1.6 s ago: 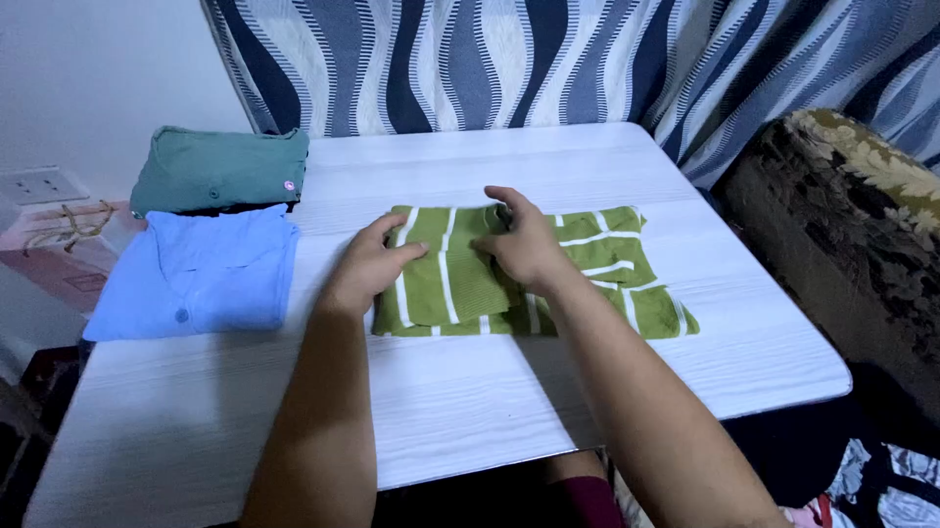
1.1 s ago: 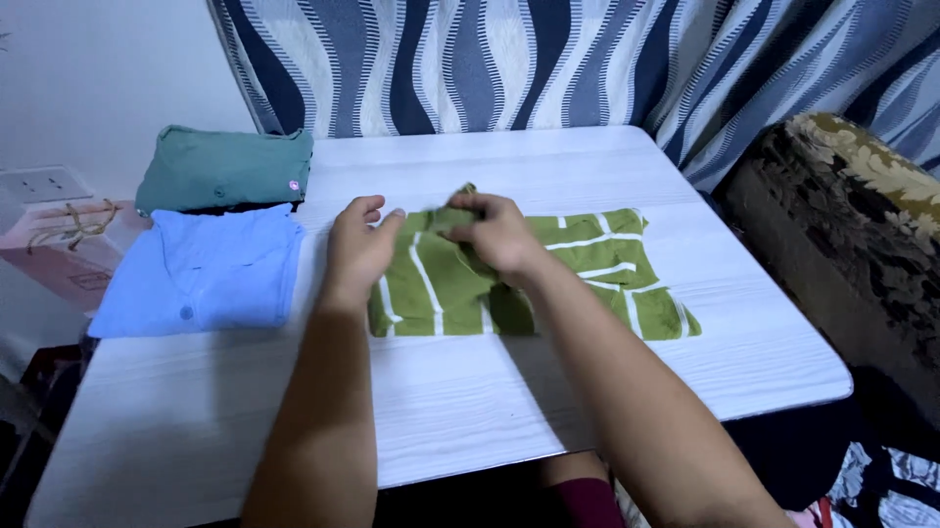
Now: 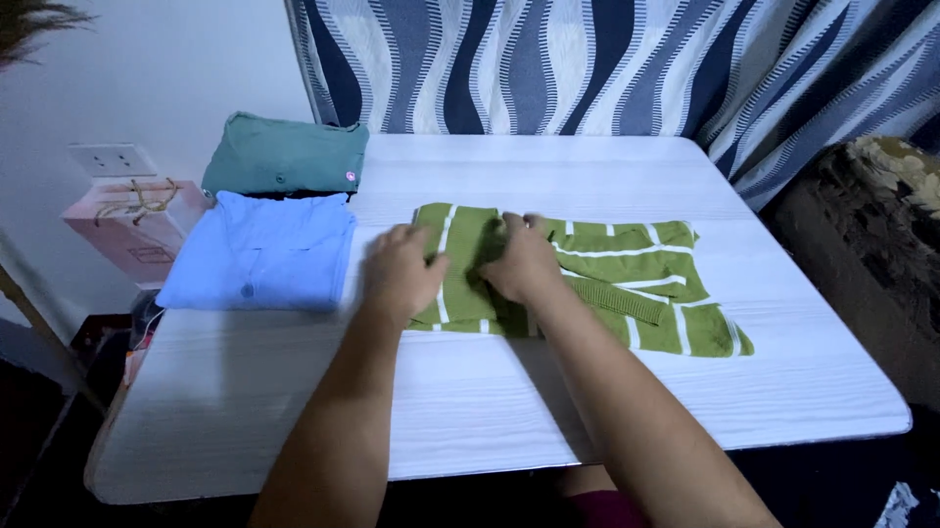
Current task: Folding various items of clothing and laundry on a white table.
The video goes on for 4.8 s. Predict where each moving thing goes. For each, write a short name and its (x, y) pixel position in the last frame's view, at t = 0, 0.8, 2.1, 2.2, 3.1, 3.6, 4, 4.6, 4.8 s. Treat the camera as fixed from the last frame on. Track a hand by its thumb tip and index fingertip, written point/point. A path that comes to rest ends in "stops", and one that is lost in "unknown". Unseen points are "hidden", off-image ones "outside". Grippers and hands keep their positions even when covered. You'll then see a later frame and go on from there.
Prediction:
green shirt with white stripes: (566, 282) (553, 281) (573, 281) (570, 281) (553, 279) (567, 282) (532, 258) (529, 266) (525, 273)
left hand: (449, 260)/(425, 229) (442, 250)/(449, 208) (519, 258)/(468, 239) (510, 258)/(464, 238) (545, 250)/(559, 197) (563, 284)/(526, 222) (474, 216)/(480, 188) (473, 272)/(470, 236) (452, 302)/(491, 261)
right hand: (484, 274)/(513, 213) (466, 262)/(476, 218) (552, 256)/(546, 234) (546, 255)/(541, 233) (631, 213)/(591, 223) (597, 236)/(610, 210) (600, 222)/(614, 230) (583, 239)/(564, 226) (604, 275)/(570, 237)

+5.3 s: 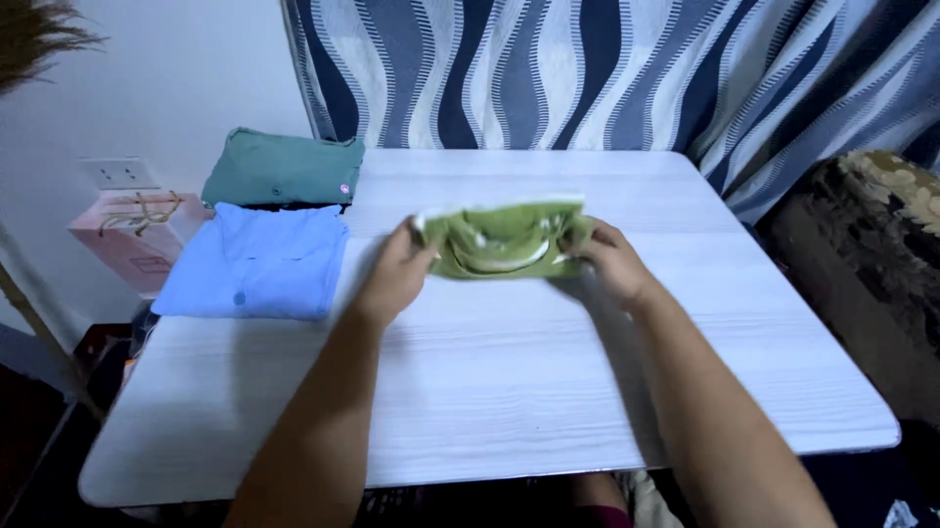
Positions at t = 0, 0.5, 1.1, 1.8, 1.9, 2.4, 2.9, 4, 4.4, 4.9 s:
green shirt with white stripes: (501, 241) (486, 274) (484, 273) (490, 285) (481, 290) (435, 257) (282, 209) (266, 244) (230, 249) (256, 256)
left hand: (440, 239)/(445, 219) (430, 252)/(409, 252) (469, 254)/(458, 231) (474, 265)/(445, 239) (471, 268)/(445, 260) (411, 241)/(428, 248) (279, 213)/(302, 190) (257, 239)/(232, 212) (335, 212)/(302, 177) (593, 272)/(578, 226)
right hand: (564, 247)/(553, 235) (515, 245)/(541, 259) (498, 251)/(497, 226) (517, 274)/(551, 287) (516, 283)/(535, 284) (491, 203)/(472, 210) (456, 169)/(361, 192) (311, 247)/(323, 211) (401, 239)/(417, 202) (650, 288)/(671, 255)

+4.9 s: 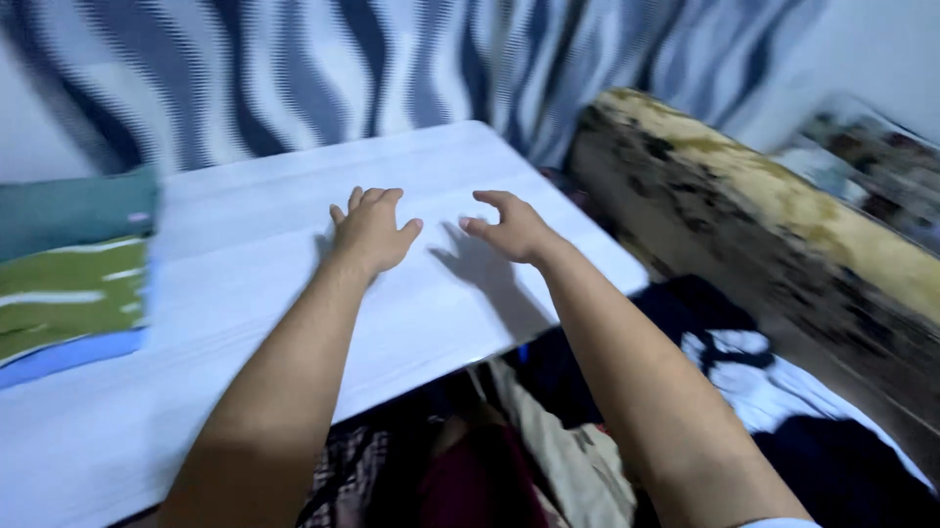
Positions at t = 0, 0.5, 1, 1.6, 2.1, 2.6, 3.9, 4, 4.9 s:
black and white patterned shirt: (734, 367) (734, 367) (740, 376) (757, 371) (791, 342) (724, 307) (802, 373) (828, 369) (736, 251)
plain gray garment: hidden hidden hidden hidden (718, 409) (730, 383) (798, 394) stops
left hand: (417, 226)/(396, 192) (670, 280)/(664, 249) (719, 337)/(713, 318) (706, 389)/(701, 357) (805, 355)/(799, 343) (700, 303)/(707, 305) (773, 321)/(792, 323) (799, 306)/(825, 313) (664, 191)/(698, 196)
right hand: (461, 225)/(477, 196) (724, 287)/(734, 279) (703, 380)/(716, 375) (787, 367)/(783, 379) (815, 367)/(819, 332) (800, 375)/(794, 359) (762, 355)/(773, 319) (781, 345)/(789, 319) (715, 275)/(718, 237)

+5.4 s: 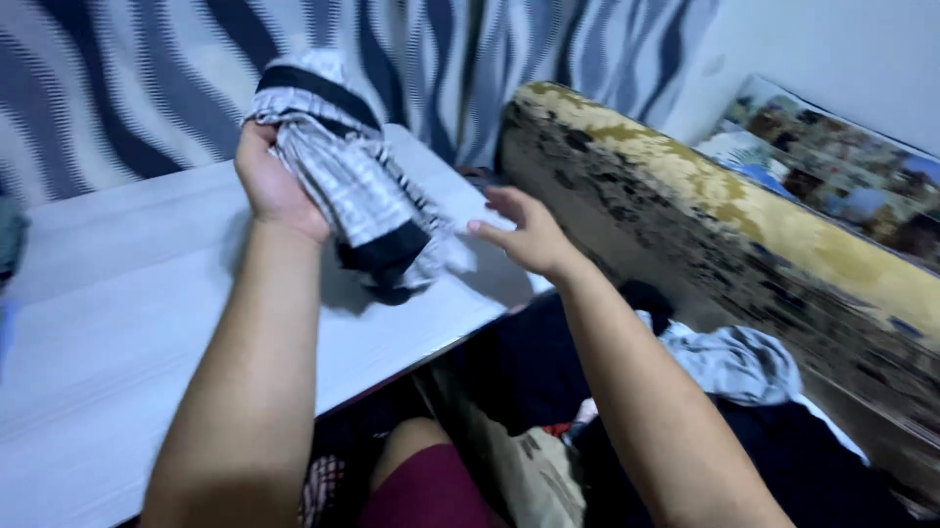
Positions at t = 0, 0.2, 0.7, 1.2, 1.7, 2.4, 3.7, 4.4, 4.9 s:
black and white patterned shirt: (350, 183) (288, 242) (255, 310) (262, 294) (257, 276) (245, 274) (282, 267) (314, 232) (276, 237)
left hand: (268, 113)/(305, 90) (197, 150)/(238, 144) (219, 300)/(200, 250) (222, 270)/(208, 294) (89, 258)/(84, 267) (80, 266)/(46, 257) (240, 278)/(219, 255) (147, 270)/(104, 230) (134, 275)/(119, 270)
right hand: (472, 223)/(485, 188) (404, 241)/(416, 209) (314, 263)/(292, 226) (269, 282)/(270, 232) (380, 171)/(386, 164) (370, 189)/(354, 176) (312, 197)/(308, 177) (373, 52)/(366, 65) (388, 84)/(378, 81)

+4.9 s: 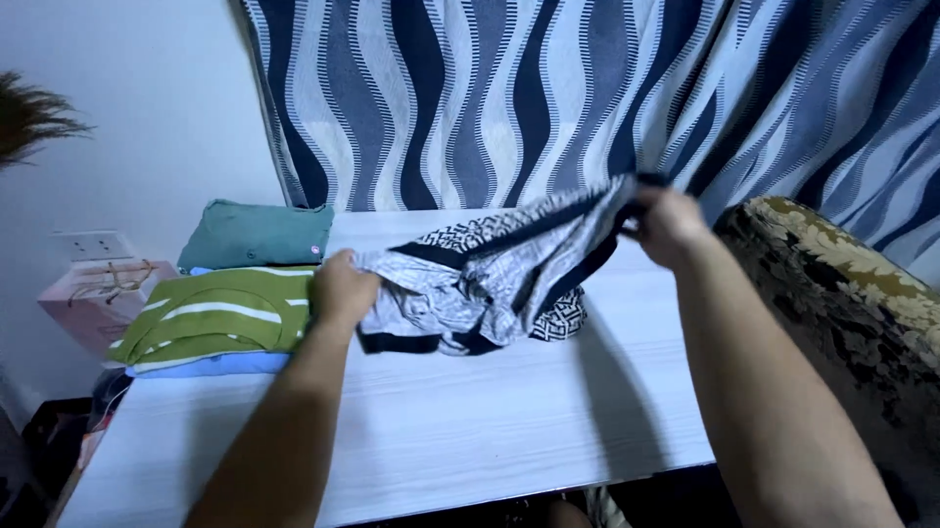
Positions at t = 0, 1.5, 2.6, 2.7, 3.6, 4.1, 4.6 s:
black and white patterned shirt: (492, 279) (489, 271) (482, 286) (476, 264) (475, 272) (464, 309) (465, 310)
left hand: (376, 273)/(364, 263) (356, 240)/(354, 227) (456, 257)/(469, 245) (465, 251)/(473, 242) (362, 214)/(366, 183) (468, 256)/(445, 208) (412, 217)/(424, 211)
right hand: (644, 180)/(630, 174) (649, 188)/(670, 178) (460, 225)/(441, 234) (458, 227)/(444, 227) (604, 215)/(585, 212) (507, 211)/(496, 220) (511, 295)/(489, 261)

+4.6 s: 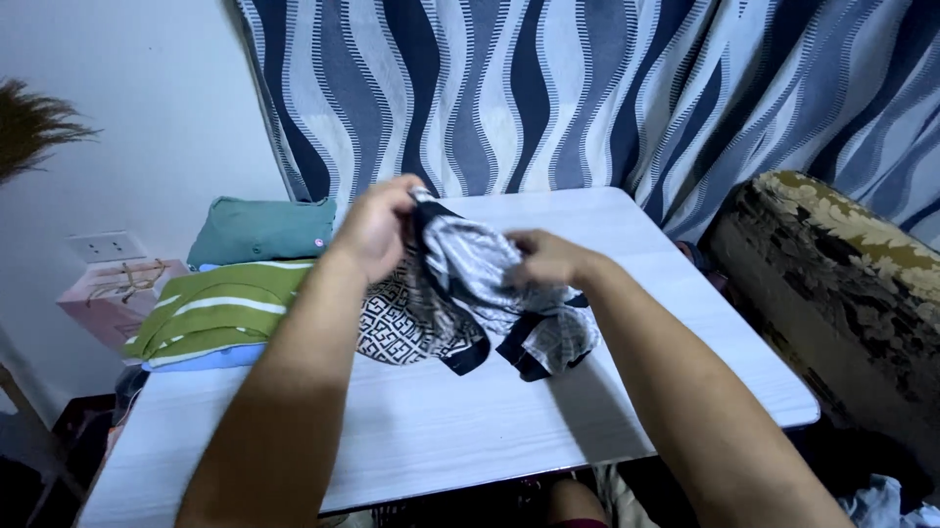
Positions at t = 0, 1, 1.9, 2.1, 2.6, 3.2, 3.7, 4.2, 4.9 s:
black and white patterned shirt: (467, 290) (488, 264) (455, 280) (447, 275) (481, 263) (470, 274) (455, 295) (452, 266) (455, 233)
left hand: (411, 199)/(421, 193) (430, 220)/(438, 209) (499, 195)/(511, 191) (544, 200)/(555, 197) (485, 212)/(496, 211) (388, 214)/(365, 178) (391, 244)/(392, 243) (341, 215)/(340, 197) (362, 165)/(361, 176)
right hand: (513, 275)/(491, 242) (545, 168)/(508, 179) (433, 242)/(426, 219) (435, 241)/(420, 220) (556, 173)/(505, 185) (596, 180)/(550, 187) (527, 295)/(529, 263) (607, 166)/(623, 162) (650, 105)/(638, 118)

